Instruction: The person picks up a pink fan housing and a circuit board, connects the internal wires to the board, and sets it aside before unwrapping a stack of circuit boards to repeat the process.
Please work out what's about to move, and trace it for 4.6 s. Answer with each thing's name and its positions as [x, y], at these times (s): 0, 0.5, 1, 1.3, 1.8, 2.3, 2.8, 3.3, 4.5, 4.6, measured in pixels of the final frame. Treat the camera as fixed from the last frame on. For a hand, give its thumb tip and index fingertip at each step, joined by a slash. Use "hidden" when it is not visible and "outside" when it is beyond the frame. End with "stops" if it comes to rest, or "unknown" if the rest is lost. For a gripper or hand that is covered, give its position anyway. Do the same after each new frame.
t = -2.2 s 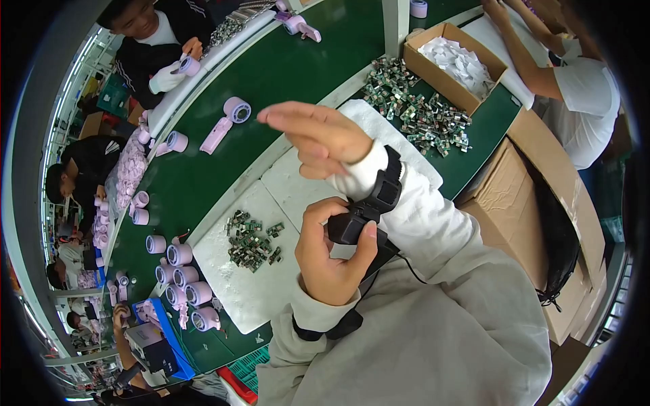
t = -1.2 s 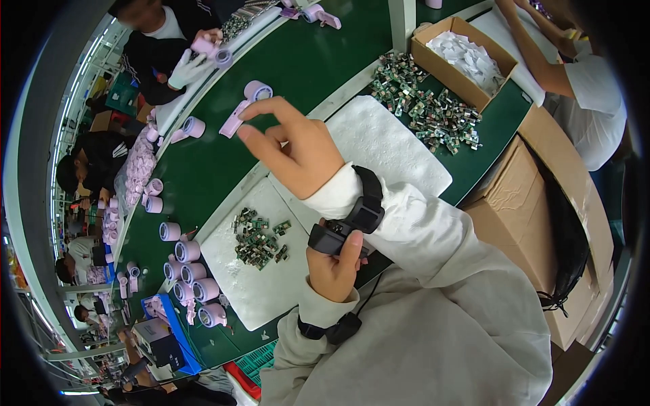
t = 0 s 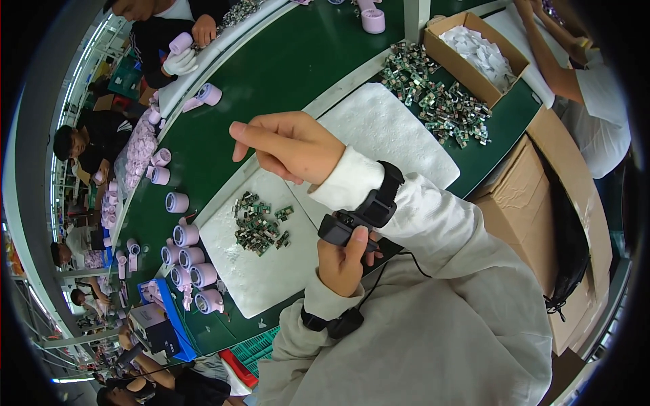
left hand: [356, 228]/[367, 231] [333, 274]/[355, 235] [332, 269]/[338, 273] [325, 265]/[337, 272] [332, 291]/[363, 253] [350, 241]/[346, 168] [373, 198]/[336, 156] [364, 187]/[325, 165] [303, 119]/[280, 112] [293, 117]/[276, 111]
right hand: [233, 132]/[239, 168] [311, 398]/[308, 357] [319, 384]/[319, 350] [316, 377]/[314, 350] [329, 358]/[324, 340] [263, 233]/[259, 217] [281, 67]/[279, 81] [263, 50]/[263, 70] [211, 57]/[226, 71] [211, 54]/[226, 69]

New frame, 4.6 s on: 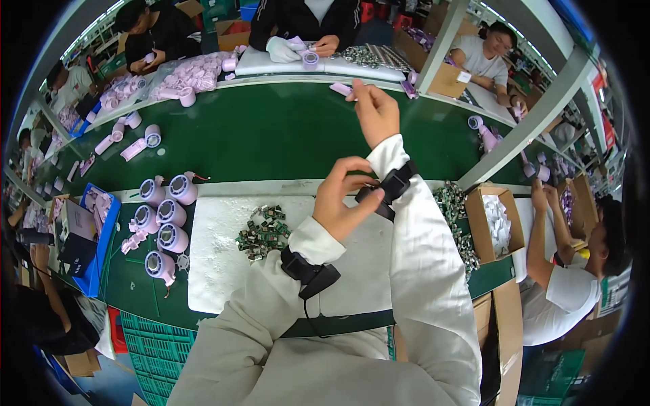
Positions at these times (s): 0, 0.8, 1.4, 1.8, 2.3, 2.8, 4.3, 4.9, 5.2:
left hand: [377, 184]/[367, 169] [387, 197]/[375, 179] [395, 186]/[385, 169] [377, 173]/[375, 161] [390, 199]/[389, 176] [353, 193]/[370, 169] [375, 243]/[393, 210] [370, 229]/[377, 195] [326, 110]/[323, 100]
right hand: [354, 80]/[348, 100] [368, 108]/[361, 125] [341, 47]/[331, 66] [277, 85]/[293, 96] [315, 60]/[309, 86] [389, 110]/[392, 122] [383, 111]/[376, 120] [352, 112]/[343, 124] [355, 103]/[348, 118]

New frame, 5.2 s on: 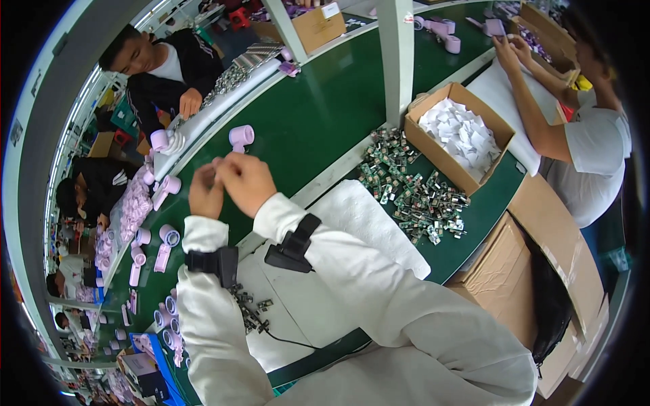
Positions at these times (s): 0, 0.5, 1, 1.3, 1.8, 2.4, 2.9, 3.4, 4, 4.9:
pink fan housing: [241, 141] [255, 154] [309, 275] [318, 279] [323, 274] [341, 105] stops
handful of green circuit boards: [430, 205] [430, 205] [430, 205] [430, 205] [430, 205] [430, 205] [430, 205] [430, 220] [446, 198] [391, 179]
left hand: [222, 170]/[216, 162] [258, 175]/[248, 172] [322, 297]/[317, 300] [341, 324]/[334, 321] [298, 307]/[287, 303] [292, 323]/[292, 318] [292, 334]/[291, 325] [421, 246]/[428, 192] [435, 211]/[441, 176] [375, 181]/[370, 163]
right hand: [218, 162]/[227, 175] [147, 257]/[174, 265] [223, 318]/[230, 307] [335, 282]/[324, 265] [323, 288]/[317, 276] [353, 224]/[349, 192] [444, 237]/[460, 189] [432, 236]/[439, 185] [452, 214]/[446, 183] [386, 192]/[376, 162]

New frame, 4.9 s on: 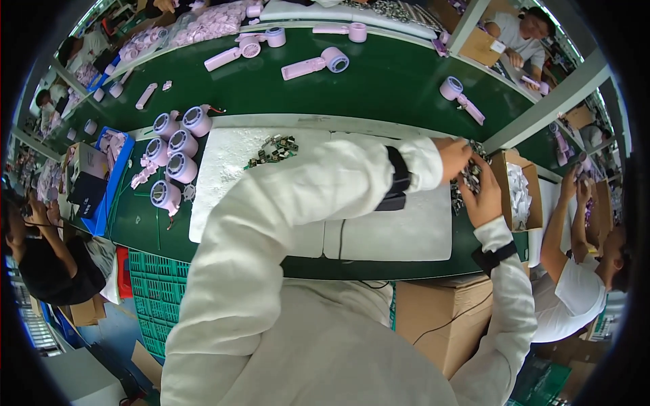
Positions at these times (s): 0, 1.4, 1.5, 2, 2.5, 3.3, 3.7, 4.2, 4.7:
pink fan housing: [317, 64] [317, 64] [331, 54] [376, 83] [387, 174] [382, 177] [381, 178] [384, 166] [370, 179]
handful of green circuit boards: [468, 175] [279, 161] stops
small green circuit board: hidden hidden hidden [334, 189] [360, 160] [360, 193] [357, 194] [359, 184] [343, 173]
left hand: [452, 167]/[459, 153] [329, 202]/[340, 179] [330, 197]/[338, 182] [325, 197]/[327, 189] [359, 171]/[359, 159] [361, 204]/[363, 185] [359, 204]/[359, 185] [361, 193]/[360, 175] [350, 184]/[345, 164]
right hand: [460, 179]/[471, 155] [367, 74]/[385, 62] [365, 75]/[385, 64] [392, 119]/[405, 98] [386, 187]/[384, 166] [377, 186]/[372, 175] [377, 187]/[370, 178] [373, 175]/[371, 165] [369, 180]/[360, 171]

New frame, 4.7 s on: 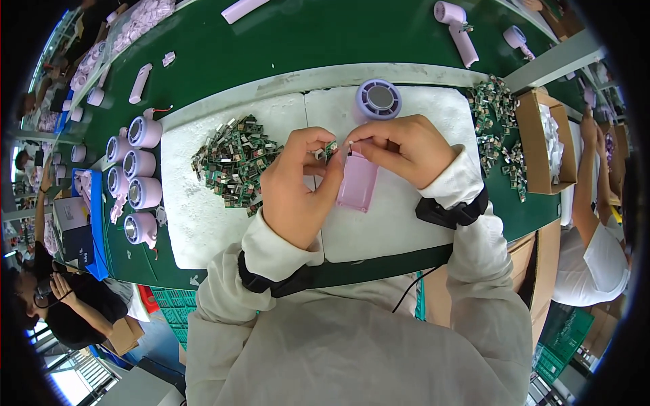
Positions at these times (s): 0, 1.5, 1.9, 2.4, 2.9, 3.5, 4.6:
pink fan housing: [366, 150] [349, 142] [353, 151] [360, 154] [370, 156] stops
small green circuit board: [327, 151] hidden hidden [312, 151] [316, 164] [332, 159] [341, 141]
left hand: [340, 163]/[326, 138] [337, 149]/[324, 145] [332, 152]/[321, 154] [327, 150]/[330, 132] [325, 171]/[332, 139] [340, 165]/[335, 150] [331, 153]/[335, 123]
right hand: [365, 151]/[352, 140] [356, 147]/[350, 134] [350, 160]/[348, 147] [352, 169]/[356, 155] [362, 164]/[358, 157] [367, 151]/[363, 143] [367, 150]/[364, 138]

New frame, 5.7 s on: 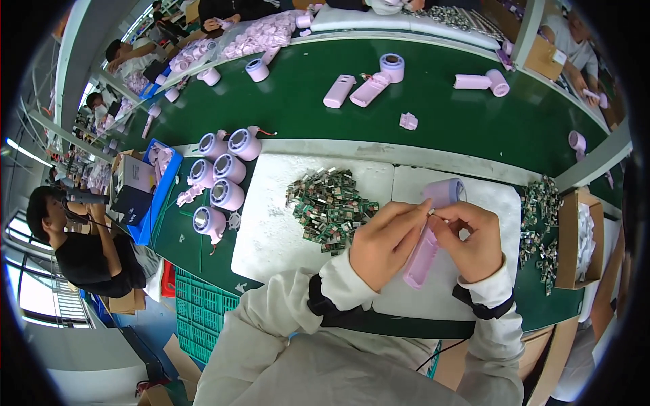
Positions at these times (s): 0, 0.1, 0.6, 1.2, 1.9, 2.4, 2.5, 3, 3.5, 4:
pink fan housing: [430, 233] [429, 234] [441, 231] [437, 239] [435, 238] [443, 238] [447, 232] [500, 159] [529, 117] [529, 117]
small green circuit board: [429, 212] [428, 210] [415, 203] [425, 213] [425, 213] [427, 213] [427, 210] [505, 140] hidden hidden
small pink plastic piece: [408, 121] [408, 121] [408, 121] [408, 121] [408, 121] [408, 121] [408, 121] [408, 121] [478, 132] [391, 159]
left hand: [412, 224]/[427, 200] [417, 221]/[425, 197] [408, 212]/[416, 190] [413, 221]/[425, 202] [411, 223]/[424, 203] [411, 226]/[427, 205] [411, 225]/[427, 203] [421, 226]/[424, 200] [433, 236]/[438, 224] [438, 239]/[443, 224]
right hand: [433, 225]/[433, 220] [437, 223]/[435, 213] [438, 217]/[431, 204] [443, 219]/[442, 208] [438, 223]/[439, 213] [431, 226]/[435, 220] [432, 223]/[436, 217] [517, 150]/[511, 157] [481, 130]/[487, 121] [402, 173]/[405, 156]

